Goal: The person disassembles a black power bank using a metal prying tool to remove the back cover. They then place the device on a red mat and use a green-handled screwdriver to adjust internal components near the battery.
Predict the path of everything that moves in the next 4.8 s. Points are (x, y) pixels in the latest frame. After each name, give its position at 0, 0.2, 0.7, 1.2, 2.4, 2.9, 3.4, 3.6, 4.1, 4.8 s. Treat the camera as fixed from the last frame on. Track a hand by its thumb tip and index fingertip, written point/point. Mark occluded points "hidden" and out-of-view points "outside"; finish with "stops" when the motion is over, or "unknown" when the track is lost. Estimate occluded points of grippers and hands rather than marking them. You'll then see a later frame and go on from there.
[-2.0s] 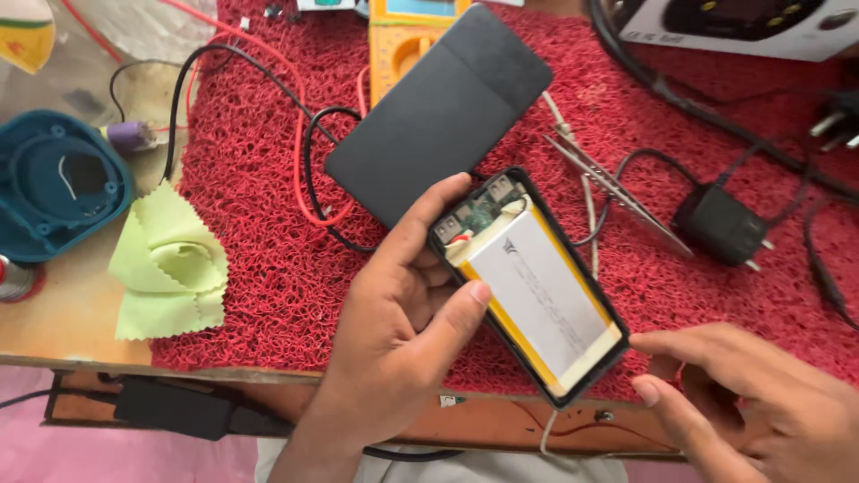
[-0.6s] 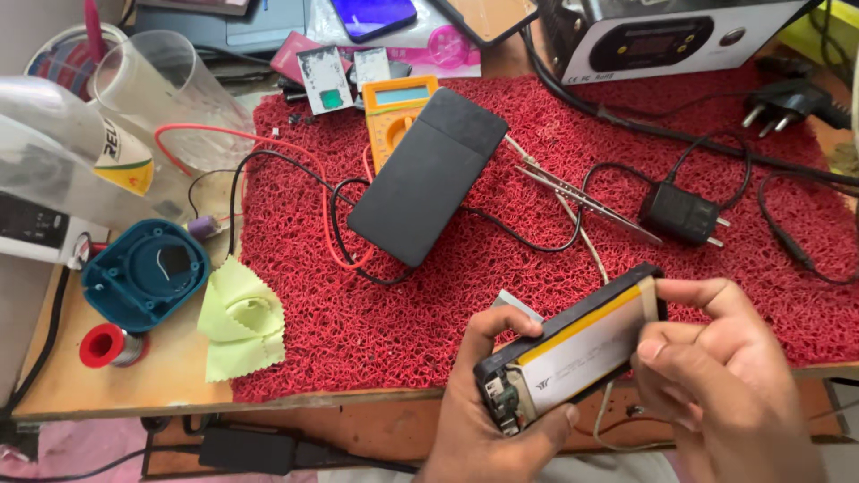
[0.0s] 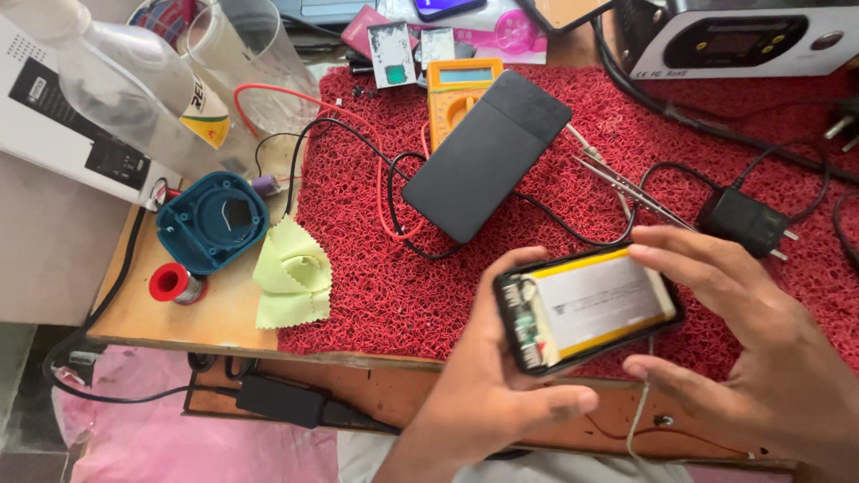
open black power bank with exposed battery: (588, 309) (501, 321) (577, 282) (617, 282) (657, 285) (644, 261) (632, 253) (627, 254) (622, 251) (618, 254)
green-handled screwdriver: hidden hidden hidden outside hidden (755, 366) (722, 420) (705, 402) (701, 393) hidden
metal tweezers: (635, 192) (635, 192) (682, 134) (698, 148) stops
left hand: (583, 406)/(536, 262) (496, 392)/(444, 265) (571, 360)/(533, 232) (588, 339)/(570, 230) (603, 353)/(583, 212) (585, 346)/(577, 213) (577, 336)/(575, 214) (568, 336)/(571, 216) (573, 336)/(569, 210) (572, 335)/(566, 217)
right hand: (642, 362)/(649, 257) (646, 302)/(646, 237) (643, 224)/(621, 200) outside outside (729, 359)/(740, 342) (650, 403)/(653, 357) (636, 369)/(636, 339) (644, 353)/(645, 339) (659, 396)/(629, 355)

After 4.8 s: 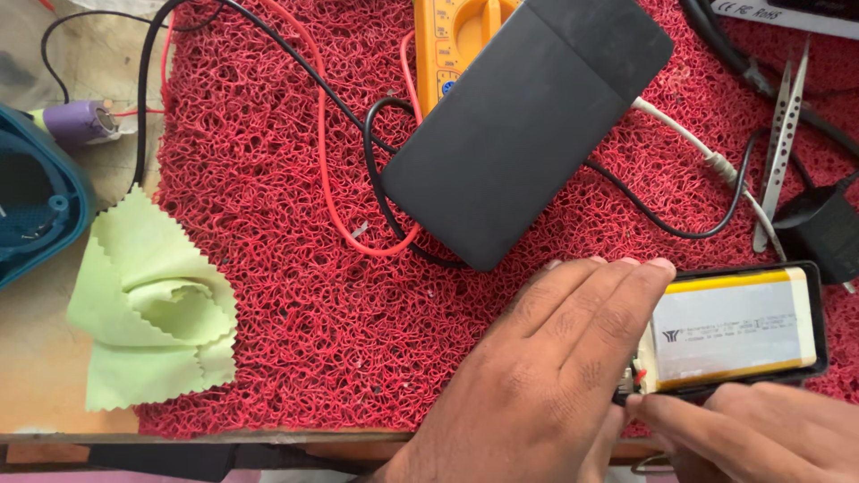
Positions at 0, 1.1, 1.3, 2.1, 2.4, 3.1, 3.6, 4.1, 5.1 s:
open black power bank with exposed battery: (719, 331) (710, 323) (709, 318) (720, 294) (701, 292) (702, 308) (693, 333) (679, 355) (710, 329)
green-handled screwdriver: hidden hidden hidden (772, 389) (777, 380) (787, 361) (793, 348) (732, 357) (774, 434)
left hand: (612, 413)/(653, 268) (619, 420)/(649, 265) (627, 395)/(638, 262) (620, 392)/(640, 259) (623, 364)/(633, 262) (630, 373)/(631, 266) (616, 404)/(640, 268) (622, 398)/(636, 267) (615, 406)/(639, 255)
right hand: (648, 421)/(624, 378) (667, 391)/(664, 361) (667, 389)/(678, 361) (687, 353)/(674, 299) (670, 331)/(662, 288) (727, 358)/(717, 361) (713, 345)/(697, 316) (698, 341)/(653, 292) (684, 409)/(656, 361)

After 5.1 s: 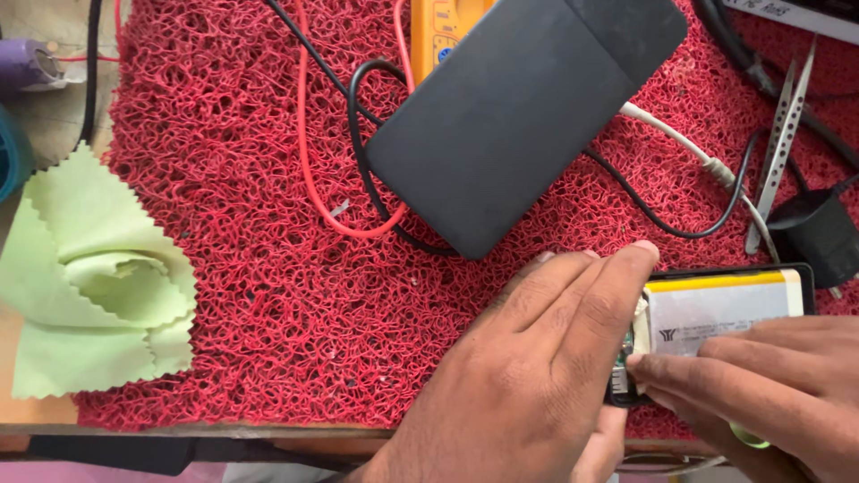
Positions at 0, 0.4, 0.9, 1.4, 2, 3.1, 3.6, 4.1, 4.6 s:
open black power bank with exposed battery: (706, 326) (706, 319) (719, 314) (724, 334) (712, 344) (702, 346) (701, 348) (705, 374) (720, 393)
green-handled screwdriver: (749, 435) (714, 429) (720, 416) (736, 422) (750, 428) (715, 410) (749, 425) (753, 376) (756, 379)
left hand: (600, 403)/(637, 244) (594, 409)/(636, 250) (606, 408)/(633, 261) (606, 429)/(640, 279) (606, 431)/(645, 294) (608, 434)/(644, 290) (610, 431)/(642, 287) (612, 439)/(634, 297) (610, 441)/(636, 308)
right hand: (663, 408)/(639, 359) (666, 405)/(646, 365) (637, 383)/(628, 338) (616, 446)/(621, 419) (714, 432)/(720, 401) (708, 424)/(713, 388) (741, 412)/(741, 378) (758, 404)/(771, 380) (718, 389)/(744, 376)

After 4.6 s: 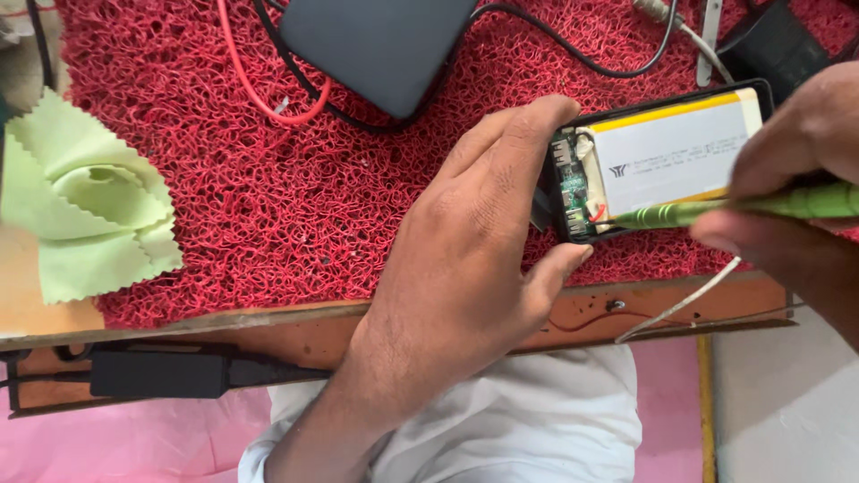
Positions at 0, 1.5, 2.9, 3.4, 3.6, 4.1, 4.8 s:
green-handled screwdriver: (745, 207) (746, 81) (729, 75) (729, 73) (727, 71) (732, 67) (734, 58)
left hand: (582, 254)/(563, 95) (585, 257)/(576, 70) (583, 256)/(569, 65) stops
right hand: (710, 227)/(733, 208) (687, 100)/(699, 69) (683, 83)/(695, 66) (666, 87)/(686, 70) (652, 75)/(668, 41) (694, 70)/(712, 24) (691, 75)/(721, 28)

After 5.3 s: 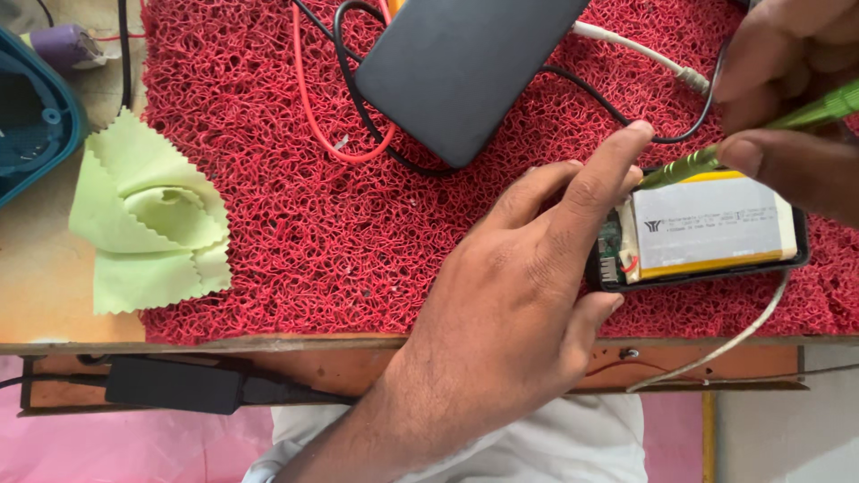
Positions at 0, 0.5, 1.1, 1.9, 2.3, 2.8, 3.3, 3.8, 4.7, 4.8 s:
open black power bank with exposed battery: (695, 225) (697, 227) (697, 226) (707, 228) (706, 230) (709, 230) (714, 232) (719, 240) (835, 96) outside
green-handled screwdriver: (765, 131) (768, 129) (773, 129) (745, 155) (777, 129) (783, 128) (801, 156) (814, 176) outside outside
left hand: (613, 304)/(639, 117) (617, 306)/(635, 113) (612, 306)/(627, 112) (612, 304)/(613, 110) (615, 307)/(613, 114) (612, 308)/(614, 118) (620, 327)/(621, 133) (604, 315)/(642, 146) (532, 55)/outside (534, 52)/outside
right hand: (720, 153)/(744, 118) (719, 150)/(742, 100) (701, 144)/(711, 130) (680, 132)/(678, 136) (690, 164)/(705, 112) (750, 150)/(759, 128) unknown

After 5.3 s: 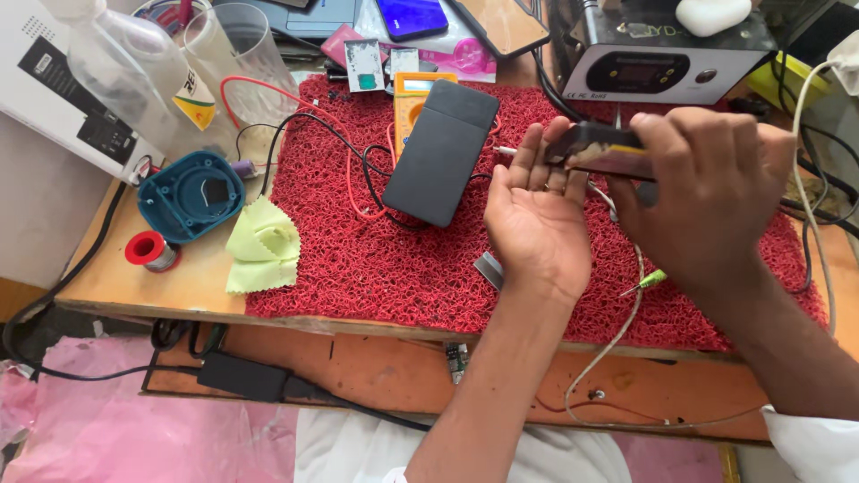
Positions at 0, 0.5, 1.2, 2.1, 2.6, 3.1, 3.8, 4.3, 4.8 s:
open black power bank with exposed battery: (620, 152) (590, 222) (569, 245) (547, 247) (552, 223) (553, 221) (560, 210) (567, 227) (582, 212)
left hand: (497, 165)/(537, 129) (486, 400)/(483, 444) (358, 352)/(373, 339) (492, 248)/(491, 215) (458, 221)/(465, 188) (487, 190)/(577, 156) (511, 213)/(589, 164) (520, 217)/(588, 169) (573, 200)/(585, 176)
right hand: (610, 164)/(644, 120) (589, 269)/(582, 183) (578, 290)/(559, 198) (557, 294)/(548, 196) (628, 254)/(630, 220) (601, 318)/(624, 262) (553, 323)/(586, 230) (555, 305)/(599, 218) (628, 267)/(626, 222)

